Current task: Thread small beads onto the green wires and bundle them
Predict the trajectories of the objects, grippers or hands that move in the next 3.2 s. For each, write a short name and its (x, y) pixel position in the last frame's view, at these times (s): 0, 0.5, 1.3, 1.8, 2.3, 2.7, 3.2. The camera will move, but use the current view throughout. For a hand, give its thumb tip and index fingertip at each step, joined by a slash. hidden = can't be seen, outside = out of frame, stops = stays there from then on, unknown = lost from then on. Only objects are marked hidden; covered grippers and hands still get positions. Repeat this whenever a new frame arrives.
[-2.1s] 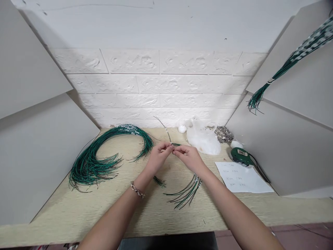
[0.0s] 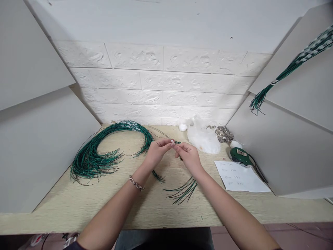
thin green wire strand with beads: (173, 144) (171, 146) (166, 150) (169, 149) (166, 151) (164, 157) (166, 159)
left hand: (175, 144)/(176, 144) (171, 140)/(171, 144) (165, 135)/(166, 138) (169, 139)/(168, 144) (166, 136)/(164, 138) (162, 133)/(161, 134) (165, 135)/(165, 138)
right hand: (174, 146)/(174, 150) (171, 149)/(171, 154) (165, 154)/(168, 159) (168, 151)/(170, 156) (164, 155)/(167, 160) (163, 162)/(166, 165) (183, 122)/(183, 120)

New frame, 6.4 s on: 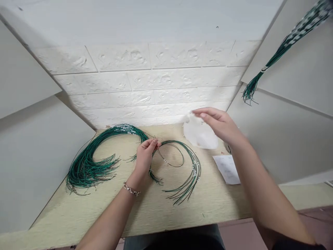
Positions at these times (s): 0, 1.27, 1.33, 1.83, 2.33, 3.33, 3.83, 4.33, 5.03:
thin green wire strand with beads: (166, 161) (168, 168) (168, 168) (168, 168) (170, 167) (171, 162) (170, 164) (171, 166) (170, 172)
left hand: (157, 142)/(159, 145) (163, 145)/(163, 149) (163, 145)/(163, 150) (164, 147)/(165, 151) (162, 145)/(163, 148) (165, 150)/(167, 151) (167, 151)/(169, 152) (169, 152)/(171, 154) (175, 156)/(176, 161)
right hand: (200, 119)/(194, 118) (195, 136)/(192, 136) (195, 136)/(193, 136) unknown

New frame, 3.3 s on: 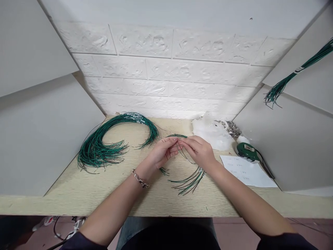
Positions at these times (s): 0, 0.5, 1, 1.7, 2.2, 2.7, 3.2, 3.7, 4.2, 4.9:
thin green wire strand with beads: (183, 152) (181, 154) (182, 156) (180, 161) (179, 163) (179, 163) (178, 163) (179, 164) (180, 164) (171, 143)
left hand: (178, 140)/(180, 141) (181, 140)/(182, 142) (182, 142)/(183, 145) (188, 146)/(187, 152) (186, 146)/(183, 153) (186, 145)/(183, 153) (186, 147)/(184, 154) (188, 148)/(183, 155) (188, 147)/(185, 152) (172, 133)/(169, 134)
right hand: (184, 145)/(180, 142) (184, 146)/(179, 144) (184, 144)/(181, 145) (185, 142)/(183, 143) (184, 142)/(183, 144) (183, 143)/(183, 144) (184, 143)/(183, 146) (183, 145)/(183, 147) (184, 144)/(184, 146) (169, 144)/(174, 148)

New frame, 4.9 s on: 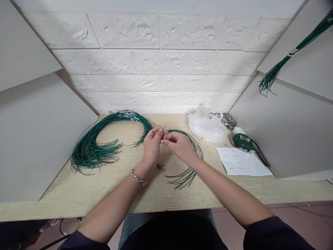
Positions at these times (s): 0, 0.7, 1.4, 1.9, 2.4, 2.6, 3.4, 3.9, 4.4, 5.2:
thin green wire strand with beads: (163, 139) (174, 137) (172, 136) (174, 136) (174, 136) (174, 136) (175, 136) (174, 137) stops
left hand: (164, 129)/(162, 130) (167, 131)/(164, 133) (170, 135)/(169, 134) (171, 136)/(170, 134) (171, 136)/(170, 135) (171, 136)/(170, 135) (171, 136)/(170, 135) (171, 136)/(171, 135) (171, 134)/(170, 134) (172, 135)/(174, 137)
right hand: (162, 141)/(167, 144) (174, 134)/(173, 135) (175, 135)/(173, 137) (179, 136)/(178, 138) (179, 135)/(179, 138) (179, 136)/(178, 138) (179, 135)/(179, 139) (178, 137)/(177, 140) (176, 137)/(174, 138) (172, 138)/(170, 138)

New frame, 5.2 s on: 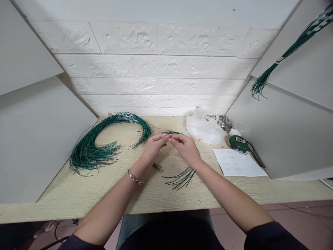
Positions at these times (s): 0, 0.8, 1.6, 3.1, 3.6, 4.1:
thin green wire strand with beads: (170, 138) (166, 138) (168, 137) hidden (132, 12) (104, 110)
left hand: (170, 137)/(171, 139) (162, 131)/(160, 133) (166, 134)/(165, 125) (165, 128)/(167, 124) (103, 107)/(126, 123) (75, 118)/(79, 122)

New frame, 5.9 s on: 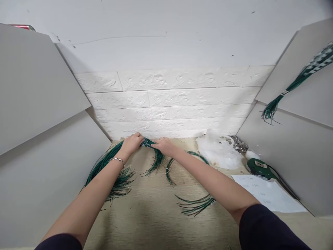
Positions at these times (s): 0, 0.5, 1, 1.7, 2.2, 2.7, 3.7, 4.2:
left hand: (144, 140)/(144, 141) (149, 145)/(151, 143) (153, 143)/(156, 141) (130, 144)/(126, 143) (144, 140)/(144, 138) (148, 140)/(149, 139) (182, 165)/(180, 165) (212, 206)/(207, 208)
right hand: (156, 147)/(151, 146) (193, 148)/(185, 139) (198, 155)/(190, 147) (200, 157)/(191, 150) (168, 145)/(166, 146) (152, 139)/(152, 141) (189, 148)/(189, 154) (202, 156)/(208, 165)

